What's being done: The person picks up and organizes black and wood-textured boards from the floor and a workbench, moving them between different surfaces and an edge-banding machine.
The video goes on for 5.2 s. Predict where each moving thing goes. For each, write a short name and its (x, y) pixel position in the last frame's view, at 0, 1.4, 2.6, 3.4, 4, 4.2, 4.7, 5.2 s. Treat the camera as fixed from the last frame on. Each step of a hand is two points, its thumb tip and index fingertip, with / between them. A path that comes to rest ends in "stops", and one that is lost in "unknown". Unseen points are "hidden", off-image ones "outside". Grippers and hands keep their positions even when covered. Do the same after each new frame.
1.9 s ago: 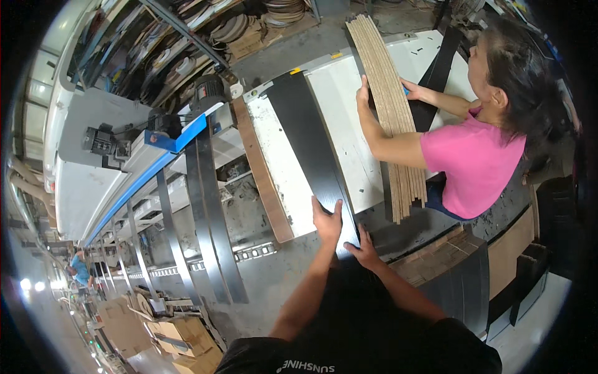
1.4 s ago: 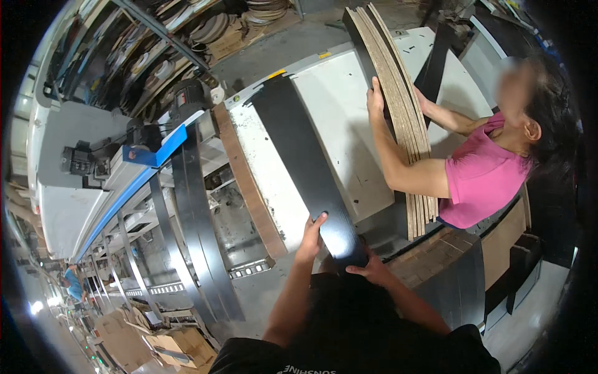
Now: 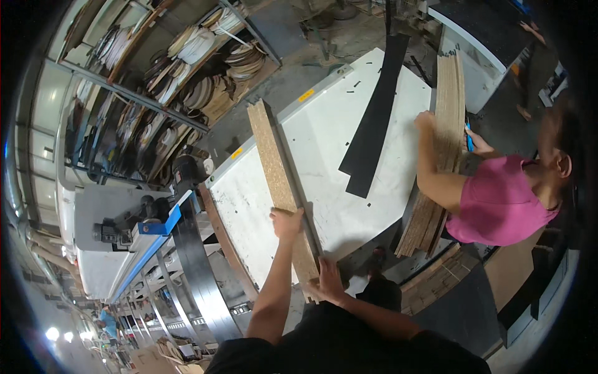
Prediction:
stack of black boards with raw chipboard edges: (283, 192) (285, 196) (293, 182) stops
pair of long black boards: (376, 122) (376, 122) (378, 105) (348, 198) (132, 294) (144, 321) outside outside
left hand: (302, 212)/(274, 213) (293, 189)/(265, 173) (368, 163)/(343, 143) (319, 306)/(295, 286) (125, 361)/(111, 337) outside/(91, 351) unknown
right hand: (307, 284)/(322, 258) (323, 276)/(313, 282) (364, 286)/(362, 279) (363, 151)/(357, 159) (185, 336)/(181, 317) (198, 354)/(192, 338) (224, 367)/(217, 348) outside/(231, 370)

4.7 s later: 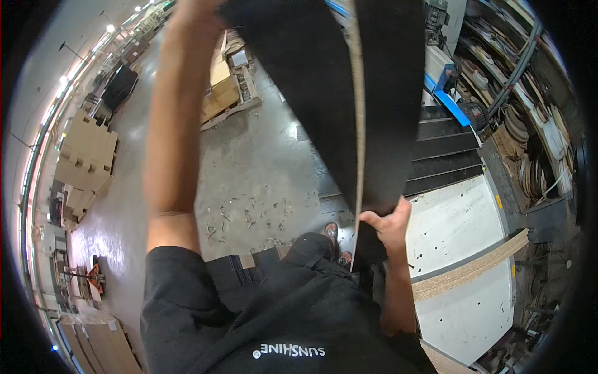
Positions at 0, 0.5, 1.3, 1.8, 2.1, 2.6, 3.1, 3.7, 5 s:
pair of long black boards: (364, 126) (263, 132) (175, 121) (167, 105) (177, 100) (173, 55) (188, 54) (185, 75) (183, 80)
left hand: outside (100, 41)/(109, 37) (153, 93)/(146, 100) (135, 97)/(128, 104) (81, 97)/(82, 102) (194, 85)/(189, 85) (174, 86)/(169, 89) (173, 106)/(169, 109) (183, 86)/(182, 92)
right hand: (359, 216)/(376, 197) (285, 199)/(312, 188) (195, 144)/(207, 139) (188, 121)/(197, 112) (187, 100)/(197, 92) (171, 66)/(177, 63) (171, 21)/(178, 13) (196, 39)/(203, 43) (235, 107)/(242, 111)

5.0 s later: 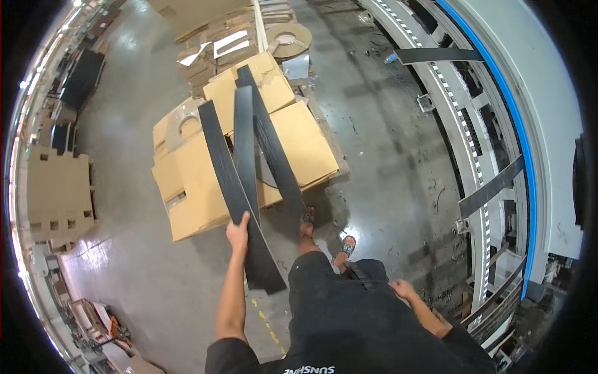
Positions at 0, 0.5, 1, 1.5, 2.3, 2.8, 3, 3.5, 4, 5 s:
pair of long black boards: (236, 187) (269, 139) hidden hidden hidden hidden hidden hidden hidden hidden
left hand: (247, 213)/(241, 217) (276, 140)/(272, 160) (334, 181)/(333, 174) (371, 293)/(373, 288) (403, 357)/(403, 352) outside outside outside outside outside
right hand: (388, 286)/(394, 287) (379, 320)/(376, 320) (301, 331)/(295, 330) (309, 345)/(305, 339) (320, 361)/(319, 357) outside/(307, 372) outside outside outside outside

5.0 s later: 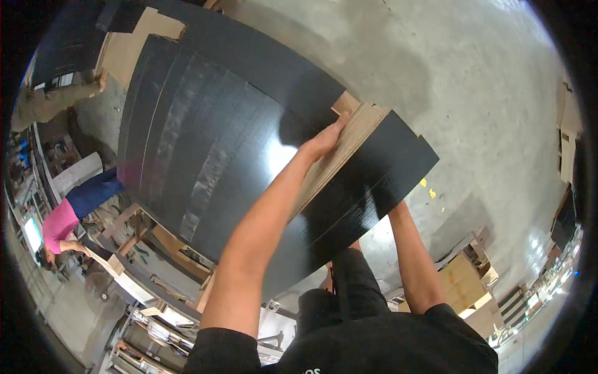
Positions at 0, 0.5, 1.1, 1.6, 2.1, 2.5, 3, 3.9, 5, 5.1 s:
thick stack of black laminated boards: (350, 192) (349, 190) (308, 229) (272, 274) (272, 274) hidden hidden hidden hidden hidden
narrow black board: hidden hidden hidden hidden (182, 336) (180, 337) (182, 321) (184, 319) (168, 320) (168, 325)
pair of black wood-grain boards: hidden hidden hidden hidden (203, 309) (203, 309) (203, 309) (195, 314) (187, 323) (187, 323)
left hand: (349, 116)/(348, 122) (332, 137)/(332, 137) (244, 215)/(246, 206) (228, 347)/(231, 344) (238, 347)/(240, 345) (230, 345)/(235, 344) (207, 326)/(210, 332) (201, 331)/(211, 338) (210, 331)/(221, 332) (210, 327)/(224, 326)
right hand: (401, 160)/(380, 153) (395, 171)/(374, 164) (365, 200)/(346, 195) (429, 200)/(434, 190) (192, 328)/(188, 325) (188, 323)/(179, 316) (195, 314)/(198, 302) (196, 308)/(197, 299) (186, 311)/(176, 299) (191, 320)/(182, 311)

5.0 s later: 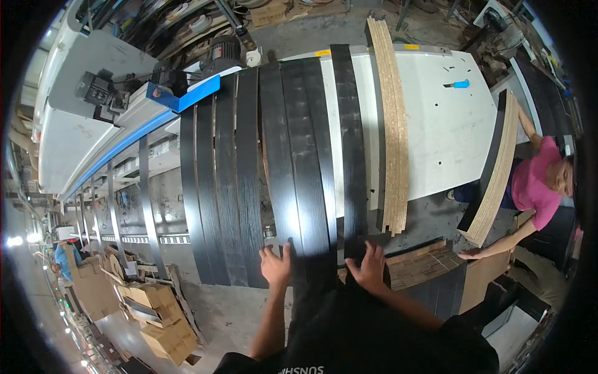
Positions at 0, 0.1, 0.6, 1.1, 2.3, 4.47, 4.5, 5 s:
stack of black boards with raw chipboard edges: (392, 122) (392, 122) (392, 122) (392, 122) (392, 122) (400, 126) (402, 126) (452, 126)
pair of black wood-grain boards: (310, 154) (310, 154) (313, 159) (330, 162) (390, 152) hidden hidden hidden
black wood-grain board: (279, 159) (280, 162) (284, 163) (290, 166) (297, 163) hidden hidden hidden
left hand: (286, 245)/(269, 248) (290, 245)/(276, 253) (297, 239)/(287, 242) (299, 240)/(287, 239) (314, 245)/(295, 244) (389, 86)/(358, 65) (389, 85)/(358, 65) (432, 98)/(409, 74)
right hand: (348, 259)/(369, 242) (333, 263)/(351, 241) (314, 242)/(320, 237) (334, 236)/(342, 229) (419, 212)/(428, 205) (369, 221)/(359, 218) (370, 222)/(359, 220) (388, 237)/(373, 234)

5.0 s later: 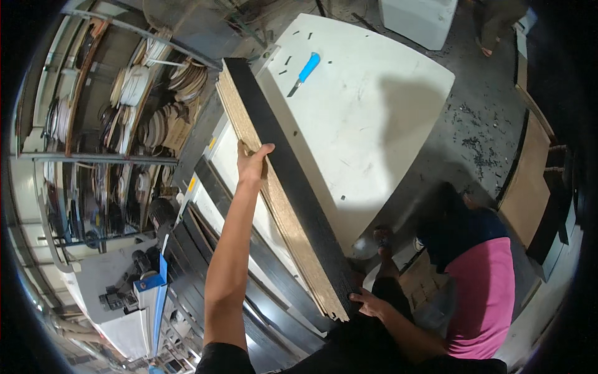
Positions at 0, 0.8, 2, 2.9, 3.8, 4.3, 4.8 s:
stack of black boards with raw chipboard edges: (280, 192) (413, 138) (286, 290) stops
black wood-grain board: hidden hidden (234, 284) (239, 283) (237, 299) (239, 300) (234, 296)
left hand: (272, 147)/(243, 141) (402, 85)/(355, 58) (277, 326)/(252, 330) (298, 336)/(273, 336) (308, 331)/(280, 327) (292, 338)/(270, 336) (275, 340)/(264, 345)
right hand: (350, 295)/(345, 289) (386, 250)/(366, 253) (341, 298)/(344, 295) (290, 308)/(307, 291) (281, 311)/(298, 299) (281, 311)/(299, 293) (281, 312)/(295, 293)

